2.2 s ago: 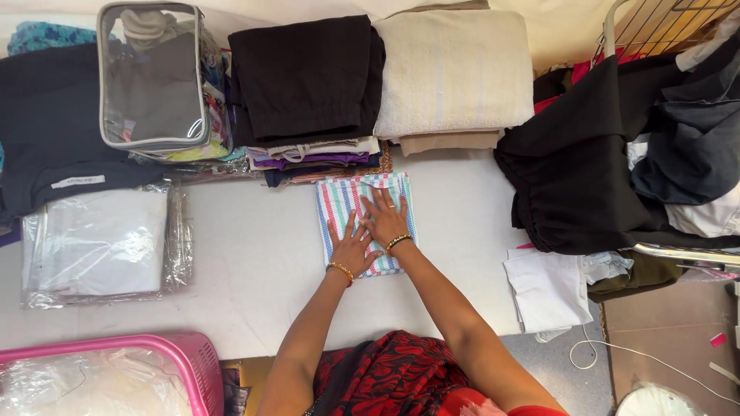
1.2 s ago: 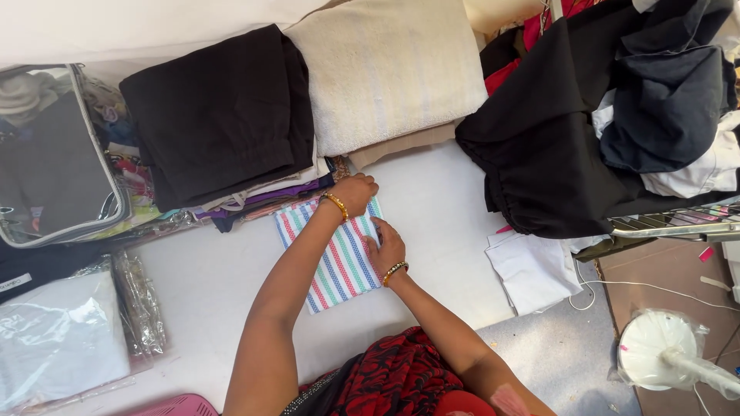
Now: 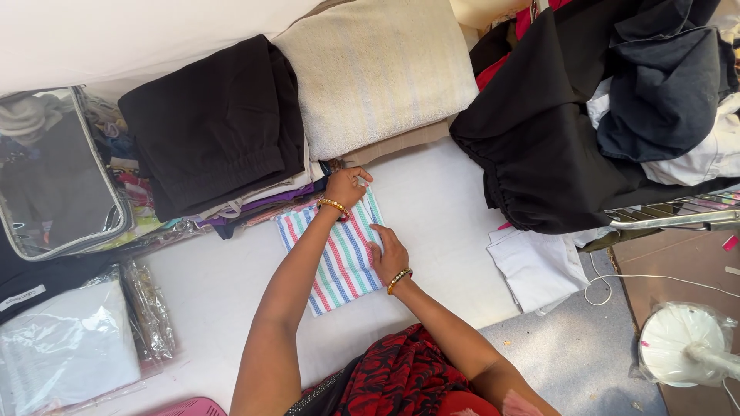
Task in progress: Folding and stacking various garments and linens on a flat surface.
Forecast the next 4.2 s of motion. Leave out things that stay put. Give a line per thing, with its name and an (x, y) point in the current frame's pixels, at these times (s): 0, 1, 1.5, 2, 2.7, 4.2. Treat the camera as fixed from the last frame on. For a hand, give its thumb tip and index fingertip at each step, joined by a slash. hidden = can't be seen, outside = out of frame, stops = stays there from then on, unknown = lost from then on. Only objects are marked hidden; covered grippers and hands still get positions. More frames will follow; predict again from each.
left hand: (363, 188)/(369, 182) (362, 205)/(363, 196) (354, 198)/(363, 191) (367, 218)/(367, 197) (352, 261)/(342, 233) (341, 235)/(332, 207)
right hand: (371, 241)/(372, 226) (366, 256)/(385, 223) (370, 265)/(382, 261) (363, 261)/(366, 244) (369, 256)/(386, 239) (343, 241)/(347, 213)

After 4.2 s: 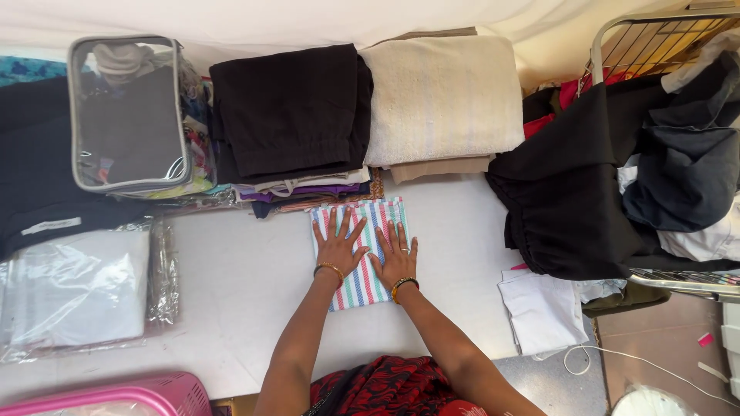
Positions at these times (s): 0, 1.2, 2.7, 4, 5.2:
striped towel: (361, 253) (357, 250) (372, 270) (375, 274) (380, 277)
left hand: (369, 247)/(365, 220) (351, 298)/(344, 276) (344, 280)/(336, 265) (352, 292)/(335, 271) (361, 290)/(343, 266)
right hand: (370, 254)/(378, 228) (386, 268)/(411, 241) (405, 272)/(409, 258) (407, 284)/(407, 257) (409, 291)/(410, 265)

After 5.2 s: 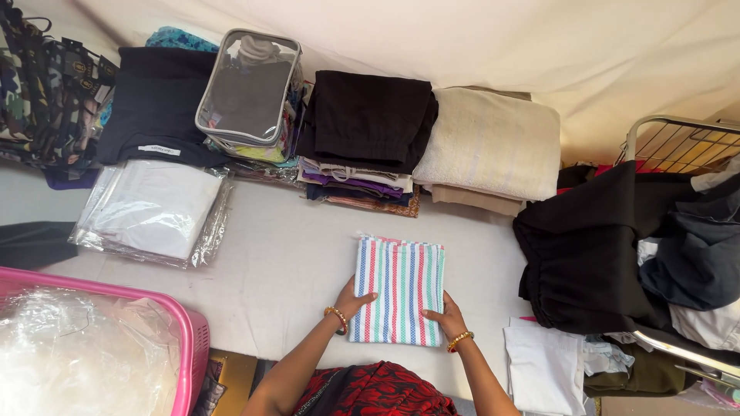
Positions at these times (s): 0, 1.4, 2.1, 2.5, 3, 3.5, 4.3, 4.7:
striped towel: (398, 291) (493, 136) (478, 145) stops
navy rooster-print T-shirt: (698, 254) (698, 254) (698, 254) (698, 254) (712, 229) (394, 219) (355, 258) (369, 253)
off-white garment: (708, 326) (708, 326) (708, 326) (708, 326) (725, 320) (460, 258) (425, 284) (461, 301)
left hand: (378, 295)/(366, 273) (486, 137)/(494, 114) (485, 142)/(485, 115) (491, 135)/(491, 101) (445, 277)/(452, 263) (338, 242)/(365, 242) (294, 256)/(300, 255) (289, 252)/(296, 252)
right hand: (422, 310)/(428, 290) (503, 142)/(516, 119) (485, 135)/(500, 115) (565, 189)/(575, 174) (695, 254)/(706, 263) (387, 324)/(387, 310) (451, 281)/(455, 270) (514, 279)/(515, 264)

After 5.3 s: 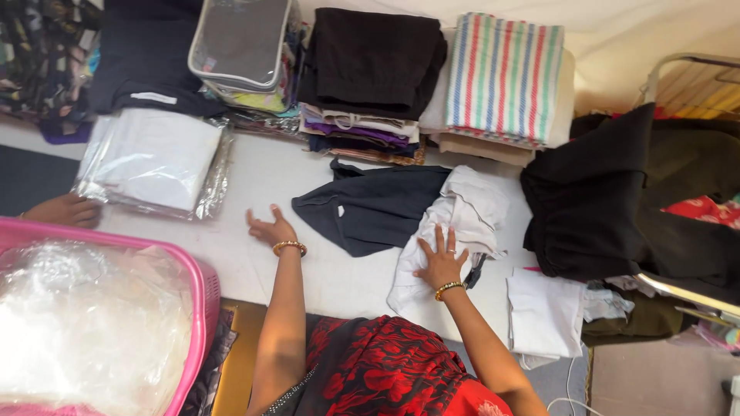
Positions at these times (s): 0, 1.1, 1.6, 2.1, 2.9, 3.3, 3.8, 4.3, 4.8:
navy rooster-print T-shirt: (372, 206) (417, 212) (426, 207) (436, 164) (402, 218) (394, 232) (396, 220) (381, 214) (379, 212)
off-white garment: (451, 229) (675, 201) stops
left hand: (275, 206)/(248, 211) (302, 229)/(299, 226) (307, 207)/(307, 200) (251, 116)/(244, 117) (261, 271)/(265, 264) (260, 269)/(257, 264) (270, 191)/(270, 191) (271, 169)/(270, 171) (268, 224)/(257, 213)
right hand: (411, 279)/(413, 235) outside (511, 259)/(509, 247) (647, 160)/(657, 154) (526, 293)/(518, 288) (529, 302)/(526, 300) (533, 210)/(533, 210) (509, 187)/(516, 188) (499, 250)/(509, 235)

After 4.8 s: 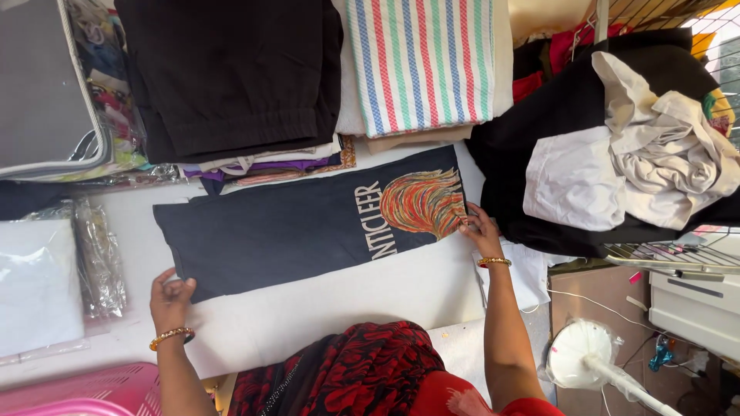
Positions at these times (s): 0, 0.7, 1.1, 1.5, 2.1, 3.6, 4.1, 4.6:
navy rooster-print T-shirt: (318, 225) (345, 223) (345, 228) (340, 234) (340, 234) (333, 233) (327, 256) (324, 254)
left hand: (191, 280)/(172, 269) (201, 285)/(203, 287) (207, 286)/(204, 291) (231, 273)/(216, 262) (241, 236)/(222, 212) (174, 309)/(181, 299) (219, 308)/(222, 294) (278, 294)/(254, 272)
right hand: (459, 225)/(467, 203) (487, 226)/(490, 226) (488, 228)/(493, 234) (456, 224)/(471, 209) (424, 183)/(439, 157) (491, 253)/(484, 251) (461, 258)/(452, 249) (408, 255)/(420, 227)

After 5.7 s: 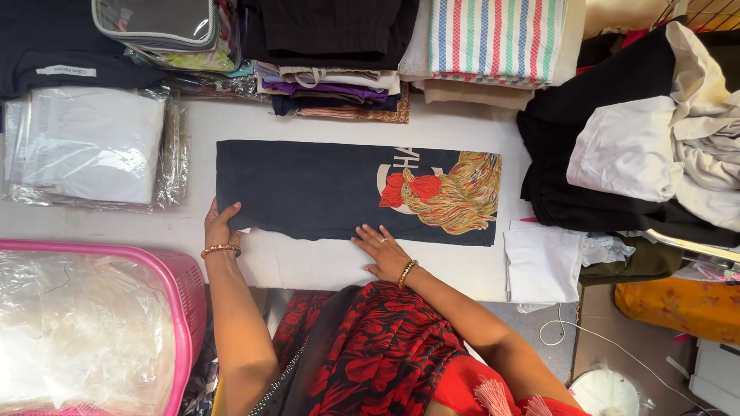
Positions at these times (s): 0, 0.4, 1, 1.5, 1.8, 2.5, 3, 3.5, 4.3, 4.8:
navy rooster-print T-shirt: (358, 192) (395, 191) (406, 191) (415, 191) (414, 190) (419, 186) (419, 186) (409, 191) (439, 165) (397, 215)
left hand: (240, 204)/(234, 188) (372, 214)/(356, 169) (377, 240)/(382, 223) (359, 233)/(377, 216) (354, 231)/(380, 216) (398, 210)/(401, 182) (449, 201)/(464, 181) (471, 176)/(474, 155) (369, 192)/(390, 193) (339, 244)/(361, 239)
right hand: (364, 268)/(350, 239) (397, 225)/(396, 210) (436, 195)/(443, 188) (463, 214)/(477, 202) (478, 211)/(486, 204) (448, 201)/(469, 183) (455, 203)/(475, 186) (455, 204)/(487, 188) (486, 222)/(493, 221) (439, 270)/(424, 249)

